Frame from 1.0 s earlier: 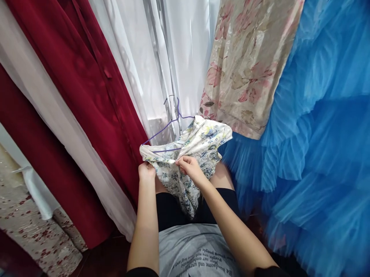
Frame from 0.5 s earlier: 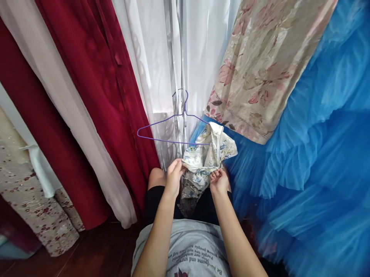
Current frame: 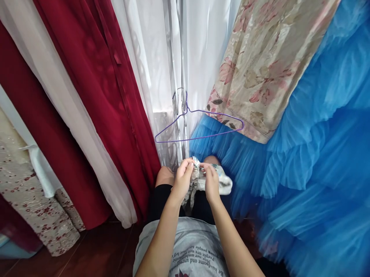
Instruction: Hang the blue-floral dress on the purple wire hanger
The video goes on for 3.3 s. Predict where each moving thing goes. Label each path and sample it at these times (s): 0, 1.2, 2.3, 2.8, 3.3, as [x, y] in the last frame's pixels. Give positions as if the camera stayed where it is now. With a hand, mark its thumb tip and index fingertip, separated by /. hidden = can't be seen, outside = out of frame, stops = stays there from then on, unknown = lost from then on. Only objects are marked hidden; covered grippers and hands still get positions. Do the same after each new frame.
blue-floral dress: [203, 180] [182, 169] [189, 159] [192, 160] [188, 159]
purple wire hanger: [194, 123] [194, 123] [187, 118] [181, 117] [183, 116]
left hand: [194, 162]/[196, 165] [148, 150]/[152, 149] [152, 128]/[151, 125] [165, 120]/[169, 121] [168, 119]/[166, 125]
right hand: [205, 165]/[201, 166] [198, 146]/[194, 138] [220, 130]/[222, 132] unknown

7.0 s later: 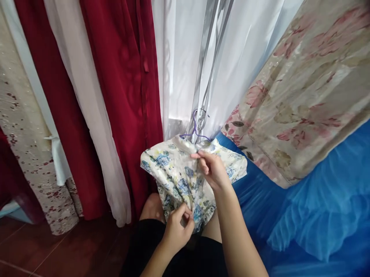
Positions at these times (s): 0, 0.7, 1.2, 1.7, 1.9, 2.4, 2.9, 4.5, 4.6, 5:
blue-floral dress: [188, 178] [180, 175] [180, 172] [185, 188] [192, 195] [213, 231] [216, 205] [192, 185] [191, 185] [189, 183]
left hand: [191, 213]/[191, 216] [188, 152]/[192, 152] [144, 132]/[145, 136] [154, 172]/[155, 173] [181, 181]/[182, 188] [208, 231]/[215, 216] [184, 200]/[173, 204] [170, 135]/[166, 141] [166, 140]/[162, 144] [156, 142]/[155, 146]
right hand: [198, 153]/[192, 160] [193, 151]/[188, 163] [183, 176]/[183, 188] [197, 193]/[194, 205] [185, 213]/[187, 202] [213, 230]/[209, 221] [247, 178]/[250, 185] unknown

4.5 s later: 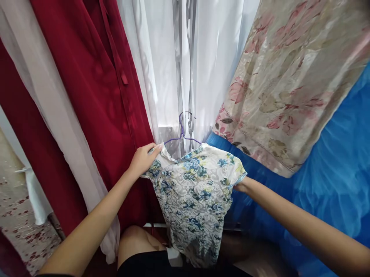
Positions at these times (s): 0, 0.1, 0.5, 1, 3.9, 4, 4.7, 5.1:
blue-floral dress: [194, 196] [193, 197] [190, 195] [185, 198] [186, 182] [186, 182] [188, 184] [188, 189]
purple wire hanger: [183, 139] [184, 140] [184, 140] [182, 139] [199, 133] [199, 133] [199, 141] [199, 141]
left hand: [161, 146]/[158, 153] [158, 152]/[155, 156] [147, 156]/[146, 160] [146, 159]/[147, 163] [173, 183]/[185, 172] [168, 186]/[179, 173] [172, 185]/[166, 177] [168, 186]/[163, 179]

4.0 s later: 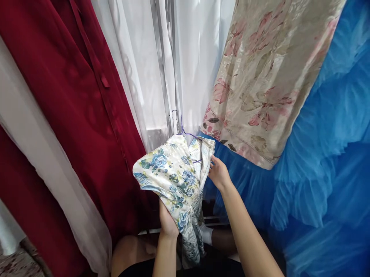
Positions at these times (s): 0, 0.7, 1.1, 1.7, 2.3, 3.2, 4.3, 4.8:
blue-floral dress: [178, 185] [180, 186] [181, 192] [199, 189] [186, 190] [189, 184] [202, 250] [211, 240]
purple wire hanger: [185, 136] [185, 144] stops
left hand: [159, 191]/[170, 177] [164, 189]/[158, 183] [159, 191]/[154, 185] [192, 216]/[192, 222] [202, 224]/[204, 222] [134, 164]/[135, 168] [192, 210]/[196, 207] [167, 235]/[164, 237]
right hand: [212, 156]/[209, 156] [190, 205]/[188, 208] [196, 204]/[197, 216] [187, 216]/[191, 228] [193, 147]/[190, 151] [183, 183]/[187, 190] [196, 235]/[190, 240] [226, 221]/[230, 221]

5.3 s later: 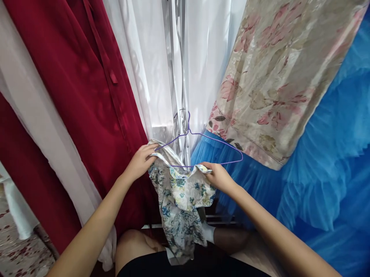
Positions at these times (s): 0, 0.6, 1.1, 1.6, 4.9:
blue-floral dress: [180, 199] [199, 191] [202, 195] [201, 198] [180, 196]
purple wire hanger: [194, 146] [198, 137] [196, 138] [191, 137] [179, 148]
left hand: [158, 156]/[162, 155] [167, 152]/[164, 150] [151, 156]/[150, 156] [153, 168]/[155, 163] unknown
right hand: [203, 171]/[197, 172] [231, 152]/[233, 149] [238, 139]/[233, 147] [243, 148]/[223, 154] [199, 209]/[199, 224]

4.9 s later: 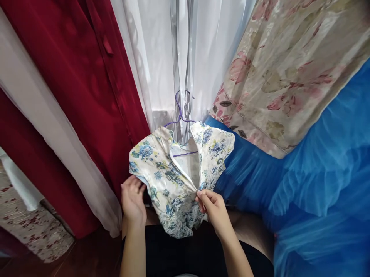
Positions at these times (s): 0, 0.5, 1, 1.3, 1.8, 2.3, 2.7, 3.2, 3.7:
blue-floral dress: [179, 177] [185, 171] [187, 173] [186, 179] [181, 177] [183, 174] [196, 200] [224, 236] [202, 206]
right hand: [197, 190]/[196, 203] [190, 191]/[190, 206] [186, 125]/[183, 133] [183, 138]/[180, 149] [178, 157]/[178, 166] [186, 182]/[187, 191] [209, 181]/[202, 179] [237, 242]/[219, 218] [215, 188]/[212, 173]

